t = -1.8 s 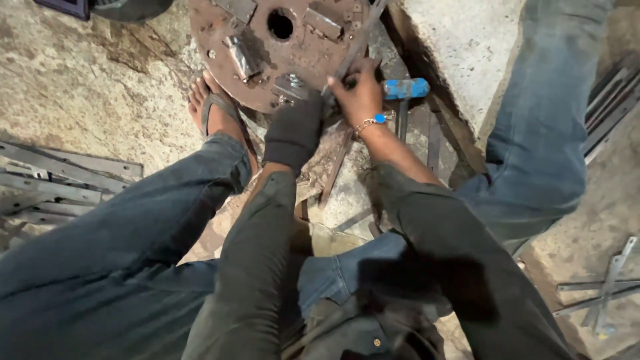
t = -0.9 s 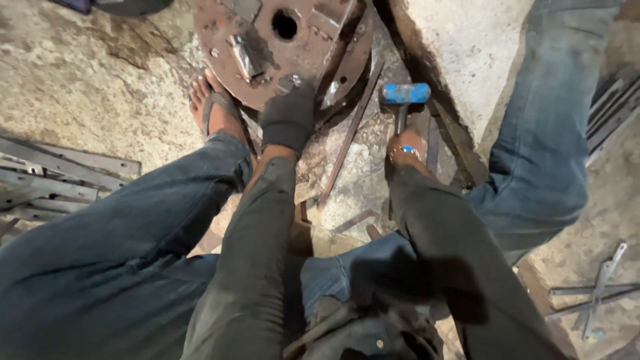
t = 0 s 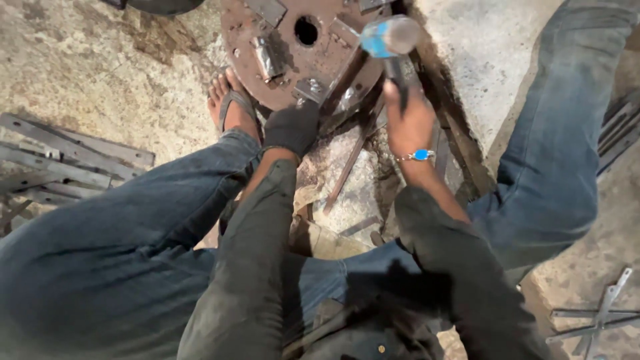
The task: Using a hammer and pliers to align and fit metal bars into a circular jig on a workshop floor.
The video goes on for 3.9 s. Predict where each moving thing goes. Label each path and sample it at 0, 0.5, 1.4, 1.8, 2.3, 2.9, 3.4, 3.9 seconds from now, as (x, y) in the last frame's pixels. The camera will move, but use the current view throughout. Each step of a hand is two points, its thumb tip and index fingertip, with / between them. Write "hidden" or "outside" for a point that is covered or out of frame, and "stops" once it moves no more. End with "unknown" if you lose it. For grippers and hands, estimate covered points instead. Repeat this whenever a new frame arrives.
grey flat metal bar with holes: (347, 72) (343, 70) (353, 74) (350, 56) (352, 80) (342, 90) (126, 136) (14, 207)
blue-headed hammer: (389, 38) (378, 16) (381, 35) (421, 80) (394, 120) stops
long rusty metal rod: (358, 144) (358, 144) (358, 144) (358, 144) (358, 144) (358, 144) (323, 182) (290, 217)
left hand: (311, 111)/(309, 107) (308, 119)/(305, 118) (321, 106)/(319, 105) (328, 117)/(322, 112) (351, 131)/(355, 135) (323, 162)/(312, 146) (246, 156)/(232, 135) (229, 139)/(217, 114)
right hand: (383, 81)/(394, 90) (385, 62)/(399, 70) (382, 79)/(397, 93) (412, 111)/(425, 119) (365, 125)/(368, 131) (359, 165)/(363, 142) (171, 196)/(157, 174) (319, 168)/(316, 150)

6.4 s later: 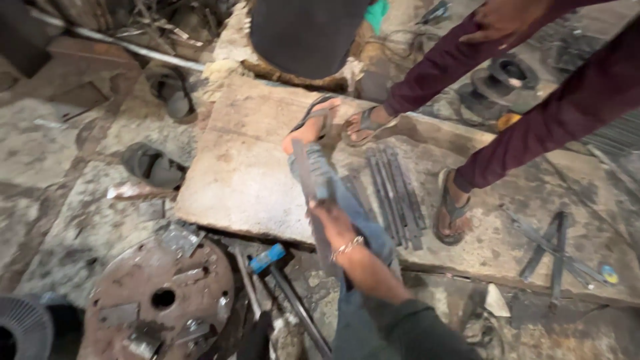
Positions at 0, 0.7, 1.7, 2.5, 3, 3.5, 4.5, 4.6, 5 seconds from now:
long rusty metal rod: (253, 305) (241, 254) (245, 256) (250, 261) stops
grey flat metal bar with holes: (315, 208) (277, 252) (261, 259) stops
left hand: (267, 304)/(271, 307) (247, 256)/(251, 247) (238, 255)/(249, 251) (242, 256)/(249, 250) stops
right hand: (315, 206)/(315, 208) (276, 260)/(279, 256) (261, 267)/(266, 266) (263, 267)/(270, 267) (265, 266)/(273, 266) (268, 264)/(273, 269) (268, 265)/(273, 268) stops

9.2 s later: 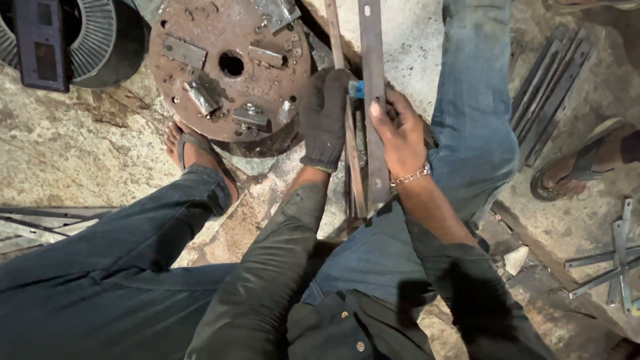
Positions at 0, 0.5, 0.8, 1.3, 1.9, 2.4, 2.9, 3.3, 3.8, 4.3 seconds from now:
grey flat metal bar with holes: (375, 98) (366, 98) (367, 98) (368, 99) (370, 100) (369, 98) (368, 99) (369, 97) (370, 98) (393, 96)
left hand: (337, 75)/(341, 71) (343, 76)/(351, 78) (345, 79)/(351, 78) (345, 78)/(351, 76) (347, 80)/(352, 76) (346, 79)/(352, 73) (346, 78)/(350, 73) (346, 75)/(351, 71) (349, 78)/(353, 76) (334, 72)/(342, 68)
right hand: (373, 107)/(375, 92) (365, 107)/(365, 97) (367, 107)/(367, 97) (368, 107)/(368, 96) (369, 107)/(368, 97) (368, 104)/(370, 92) (368, 103)/(369, 89) (368, 104)/(370, 90) (368, 106)/(369, 93) (412, 91)/(383, 79)

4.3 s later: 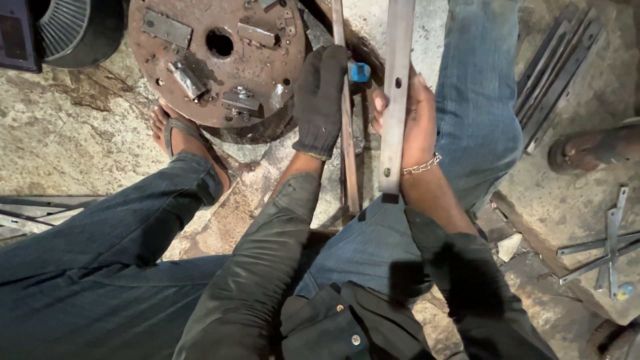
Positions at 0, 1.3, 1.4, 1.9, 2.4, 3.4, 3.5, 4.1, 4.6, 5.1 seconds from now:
long rusty metal rod: (344, 80) (357, 74) stops
grey flat metal bar with holes: (397, 83) (372, 81) stops
left hand: (334, 55)/(343, 50) (350, 58)/(356, 57) (350, 61)/(355, 59) (351, 61)/(356, 59) (352, 62)/(357, 58) (352, 63)/(356, 59) (351, 63)/(356, 58) (349, 61)/(356, 57) (351, 60)/(353, 55) (350, 66)/(352, 57)
right hand: (418, 78)/(386, 64) (370, 88)/(388, 51) stops

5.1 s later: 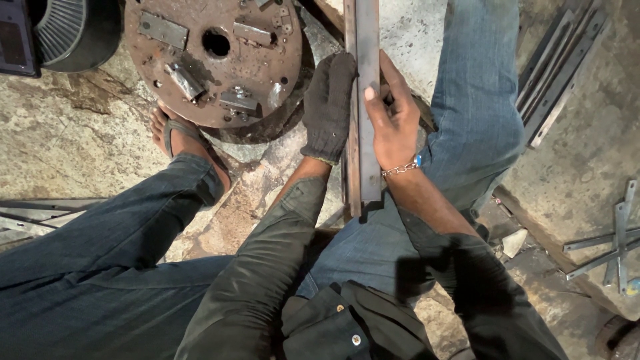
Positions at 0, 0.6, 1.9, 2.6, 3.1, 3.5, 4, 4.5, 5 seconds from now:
grey flat metal bar with holes: (368, 85) (369, 84) (367, 85) (369, 85) (368, 85) (369, 85) (369, 85) (374, 90) (381, 90)
right hand: (366, 91)/(384, 53) (366, 90)/(383, 53) (364, 90)/(383, 56) (367, 91)/(384, 55) (366, 90)/(384, 54) (367, 90)/(385, 55) (366, 91)/(385, 53) (365, 100)/(393, 51) (376, 101)/(404, 58)

